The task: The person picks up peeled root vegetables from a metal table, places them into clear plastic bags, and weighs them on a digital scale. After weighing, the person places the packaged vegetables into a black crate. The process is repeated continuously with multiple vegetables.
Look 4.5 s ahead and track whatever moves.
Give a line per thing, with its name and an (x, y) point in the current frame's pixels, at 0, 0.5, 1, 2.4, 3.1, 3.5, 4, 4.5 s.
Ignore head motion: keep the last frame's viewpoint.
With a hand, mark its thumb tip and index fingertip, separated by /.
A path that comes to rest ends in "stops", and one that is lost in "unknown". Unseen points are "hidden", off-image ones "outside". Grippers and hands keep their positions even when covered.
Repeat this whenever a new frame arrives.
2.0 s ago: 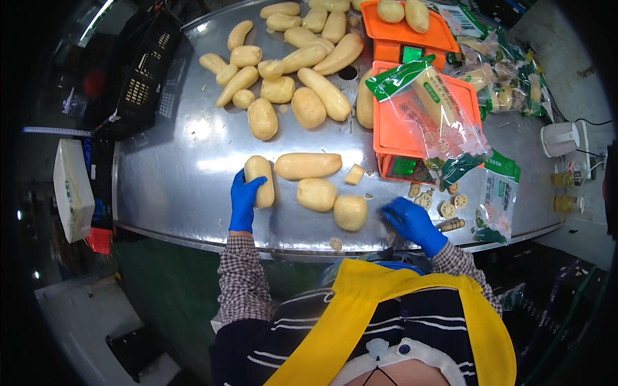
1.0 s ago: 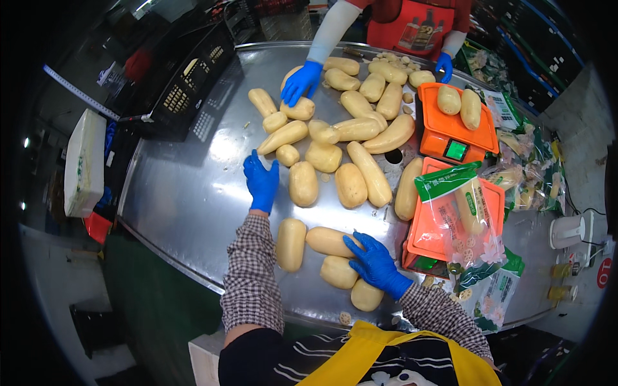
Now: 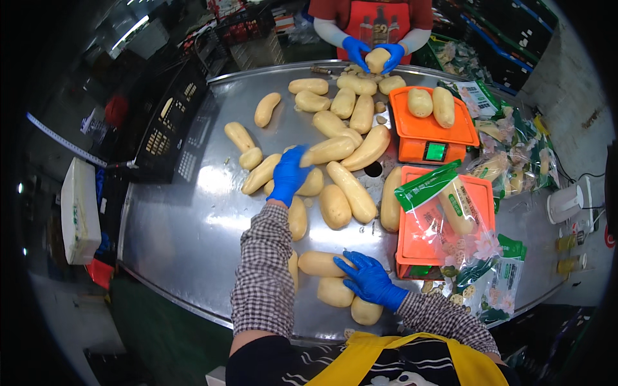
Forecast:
clear and green plastic bag with a lotus root: (448, 218) (448, 218) (448, 218) (448, 218) (447, 221) (445, 214) (430, 216) (479, 242)
thick tapered peeled lotus root: (293, 153) (275, 169) (321, 224) (336, 245) stops
long plump peeled lotus root: (329, 150) (329, 150) (329, 150) (338, 217) (476, 291) (470, 275) (421, 213) hidden
left hand: (310, 163)/(300, 143) (244, 175)/(256, 165) (302, 218)/(299, 202) (329, 239)/(346, 224) (426, 281)/(416, 296) (444, 268)/(442, 281) (433, 278)/(431, 291) (491, 263)/(482, 272)
right hand: (346, 281)/(339, 258) (344, 280)/(337, 258) (345, 279)/(341, 254) (368, 281)/(385, 243) (494, 306)/(484, 295) (485, 287)/(476, 274) (427, 242)/(434, 228) (484, 302)/(516, 283)

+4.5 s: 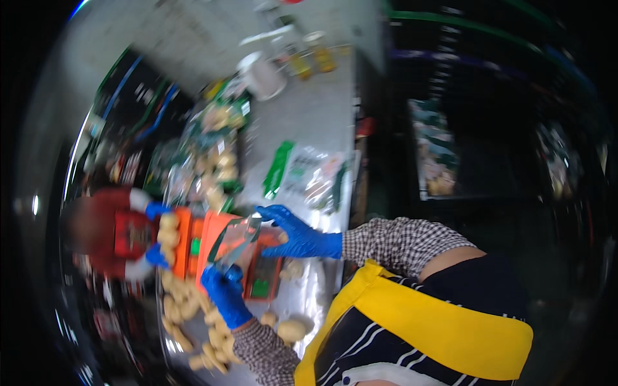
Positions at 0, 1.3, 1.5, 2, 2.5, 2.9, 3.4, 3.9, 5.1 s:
clear and green plastic bag with a lotus root: (237, 241) (449, 125) (455, 124) hidden hidden hidden hidden hidden hidden
thick tapered peeled lotus root: (234, 344) (234, 344) (234, 344) (234, 344) (242, 336) (218, 348) (257, 248) (331, 156) (338, 174)
left hand: (218, 266)/(226, 274) (398, 237)/(393, 225) (394, 248)/(380, 244) (290, 320)/(268, 320) (244, 335)/(240, 355) (235, 339)/(215, 349) (245, 266)/(250, 261) (339, 195)/(327, 186) (321, 175)/(321, 178)
right hand: (267, 256)/(259, 212) (457, 123)/(456, 122) (459, 109)/(469, 99) (304, 234)/(284, 221) (297, 299)/(280, 301) (275, 315)/(250, 312) (274, 241)/(268, 248) (348, 152)/(328, 169) (360, 183)/(352, 176)

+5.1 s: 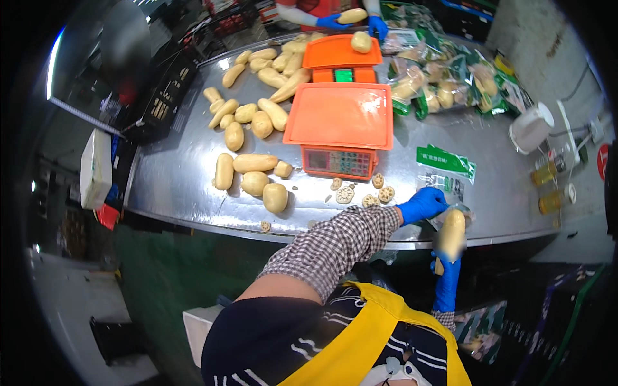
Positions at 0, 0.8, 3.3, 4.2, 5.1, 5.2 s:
medium oblong peeled lotus root: (224, 171) (224, 171) (402, 177) (378, 147) hidden hidden
thick tapered peeled lotus root: (451, 234) (440, 186) (377, 105) (371, 107) hidden hidden
clear and green plastic bag: (444, 185) (422, 154) (372, 114) (366, 122) (372, 95) (430, 104)
left hand: (445, 208)/(441, 207) (448, 202)/(449, 196) (368, 148)/(372, 169) (362, 166)/(363, 174) (386, 115)/(392, 126) (425, 113)/(428, 130)
right hand: (440, 254)/(445, 242) (461, 205)/(452, 199) (419, 183)/(415, 177) (374, 160)/(386, 143) (422, 227)/(436, 218) (438, 236)/(464, 228)

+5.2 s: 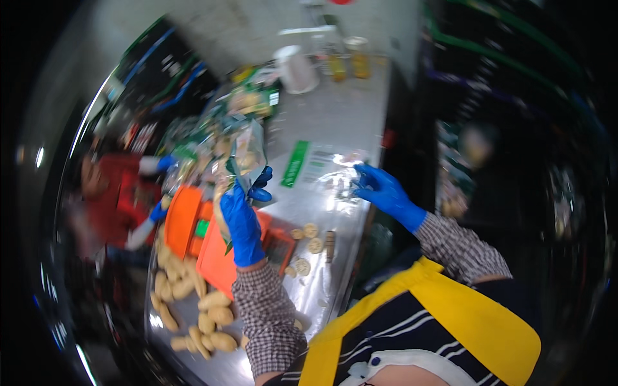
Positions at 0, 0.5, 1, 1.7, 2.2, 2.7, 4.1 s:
large long peeled lotus root: hidden hidden hidden (222, 280) (222, 280) (216, 273) (231, 243)
long tan peeled lotus root: (250, 334) (250, 334) (250, 334) (250, 334) (256, 326) stops
clear and green plastic bag: (241, 174) (491, 163) (473, 175) hidden hidden hidden hidden
left hand: (247, 182)/(261, 184) (464, 151)/(472, 179) (376, 221)/(383, 230) (257, 347)/(234, 334) (261, 336)/(245, 321) (241, 274)/(220, 268) (236, 315)/(231, 309)
right hand: (361, 195)/(361, 168) (503, 159)/(504, 153) (482, 162)/(484, 155) (301, 252)/(287, 253) (280, 321)/(259, 321) (281, 313)/(271, 305) (251, 243)/(223, 227)

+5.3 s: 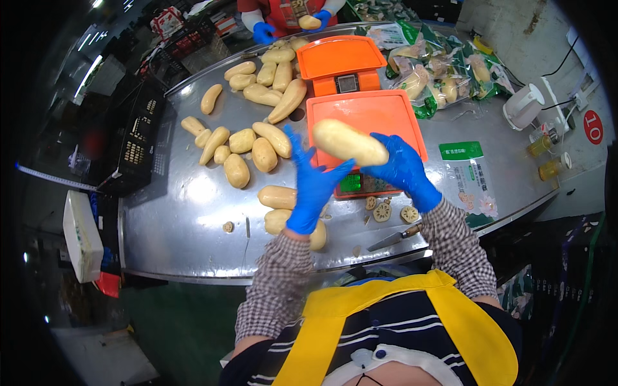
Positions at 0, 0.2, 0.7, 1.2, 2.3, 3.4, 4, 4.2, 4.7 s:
large long peeled lotus root: (350, 143) (374, 156) (452, 174) (501, 195) (494, 234) (437, 143) (396, 131) (409, 128) (401, 125)
clear and green plastic bag: (468, 183) (468, 183) (468, 183) (468, 183) (476, 178) (435, 132) (397, 124) (407, 132) (402, 134)
left hand: (352, 162)/(298, 130) (375, 156)/(337, 116) (437, 147)/(432, 121) (456, 192)/(457, 174) (474, 204)/(471, 202) (464, 192)/(472, 176) (404, 176)/(379, 146) (411, 185)/(412, 154) (412, 195)/(402, 161)
right hand: (369, 167)/(378, 137) (378, 188)/(396, 151) (456, 202)/(448, 178) (499, 219)/(491, 205) (483, 254)/(493, 239) (459, 176)/(443, 172) (413, 158)/(408, 156) (413, 155)/(413, 142) (417, 134)/(408, 124)

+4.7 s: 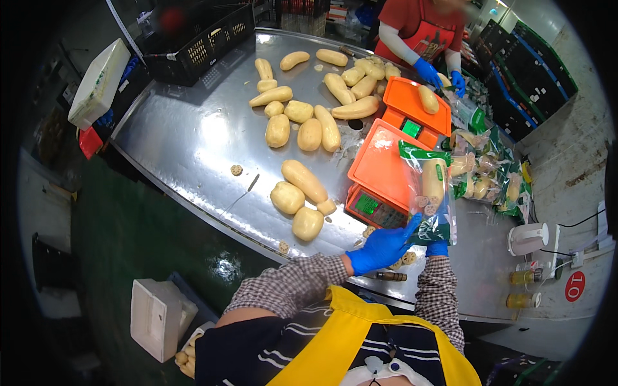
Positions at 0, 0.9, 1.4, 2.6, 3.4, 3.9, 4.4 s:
short squat peeled lotus root: (298, 111) (298, 111) (304, 115) (425, 256) (410, 197) (411, 200) (412, 202)
clear and green plastic bag: (429, 192) (433, 193) (433, 193) (430, 189) (418, 184) stops
left hand: (407, 244)/(417, 213) (267, 154)/(258, 146) (303, 122)/(308, 99) (413, 226)/(405, 236) (392, 218)/(392, 227) (397, 220)/(395, 231) (398, 221)/(395, 233)
right hand: (438, 200)/(436, 188) (396, 269)/(400, 260) (362, 272)/(364, 263) (436, 267)/(429, 252) (408, 222)/(416, 212) (415, 215)/(416, 202) (419, 216)/(422, 204)

